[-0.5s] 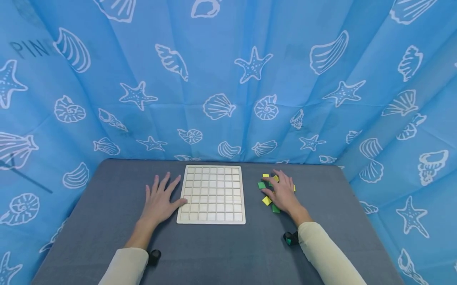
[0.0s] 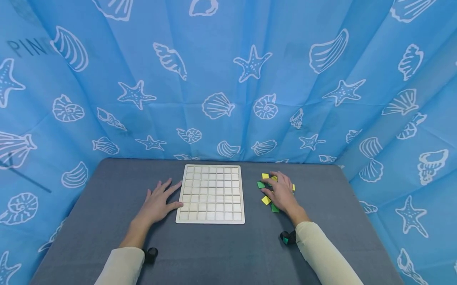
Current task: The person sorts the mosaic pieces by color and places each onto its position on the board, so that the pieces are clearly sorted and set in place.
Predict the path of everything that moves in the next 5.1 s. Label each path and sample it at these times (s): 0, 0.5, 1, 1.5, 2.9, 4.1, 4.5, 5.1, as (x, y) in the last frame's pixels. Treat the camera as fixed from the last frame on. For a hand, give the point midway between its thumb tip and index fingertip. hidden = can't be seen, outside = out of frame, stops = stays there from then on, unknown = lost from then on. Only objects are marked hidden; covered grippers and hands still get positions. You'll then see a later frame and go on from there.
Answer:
green square mosaic tile: (261, 184) (261, 186) (262, 184) (258, 183) (237, 185) (210, 190) (204, 191) (196, 193)
right hand: (267, 185) (266, 187) (267, 185) (263, 185) (242, 186) (216, 191) (209, 192) (201, 194)

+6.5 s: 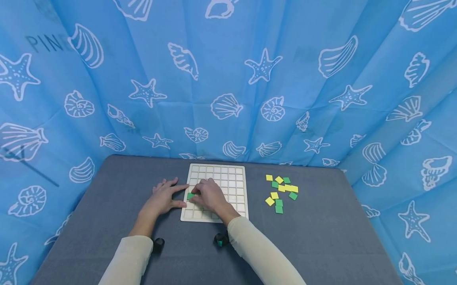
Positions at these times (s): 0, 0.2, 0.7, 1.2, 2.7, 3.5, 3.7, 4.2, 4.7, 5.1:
right hand: (195, 197) (195, 196) (195, 196) (196, 190) (219, 182) unknown

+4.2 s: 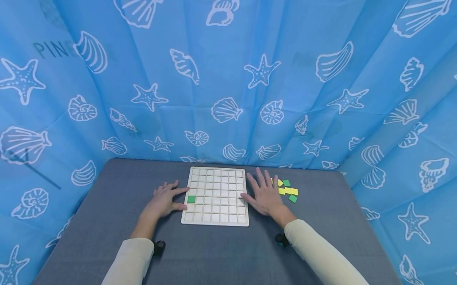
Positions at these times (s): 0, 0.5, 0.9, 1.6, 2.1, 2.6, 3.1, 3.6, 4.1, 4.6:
green square mosaic tile: (275, 187) (275, 187) (275, 187) (275, 187) (275, 187) (276, 187) (275, 187) (267, 189) (261, 189) (253, 189)
right hand: (249, 184) (261, 185) (268, 185) (278, 186) (279, 187) (279, 188) (279, 185) (272, 187) (266, 187) (258, 188)

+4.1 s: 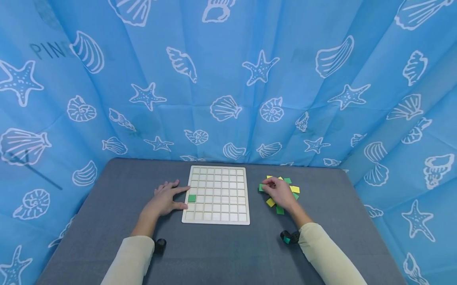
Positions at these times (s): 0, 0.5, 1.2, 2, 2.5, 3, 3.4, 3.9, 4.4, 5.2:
green square mosaic tile: (261, 188) (254, 187) (240, 187) (227, 189) (218, 191) (208, 194) (203, 196) (199, 197) stops
right hand: (267, 186) (259, 186) (245, 185) (232, 187) (223, 189) (213, 191) (208, 194) (204, 195) (205, 198) (208, 191)

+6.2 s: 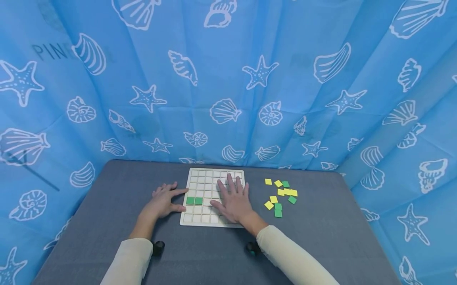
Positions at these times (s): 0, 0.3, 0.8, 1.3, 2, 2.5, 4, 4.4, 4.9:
right hand: (220, 191) (226, 191) (233, 192) (243, 194) unknown

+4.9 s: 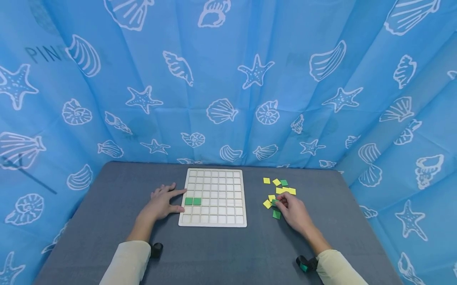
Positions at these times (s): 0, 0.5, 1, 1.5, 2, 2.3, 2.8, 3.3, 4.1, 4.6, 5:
green square mosaic tile: (275, 203) (268, 197) (258, 196) (247, 194) (233, 195) (227, 197) (217, 200) (210, 201) (205, 202) stops
right hand: (281, 202) (273, 196) (263, 193) (251, 192) (238, 193) (231, 195) (221, 199) (214, 199) (209, 200) stops

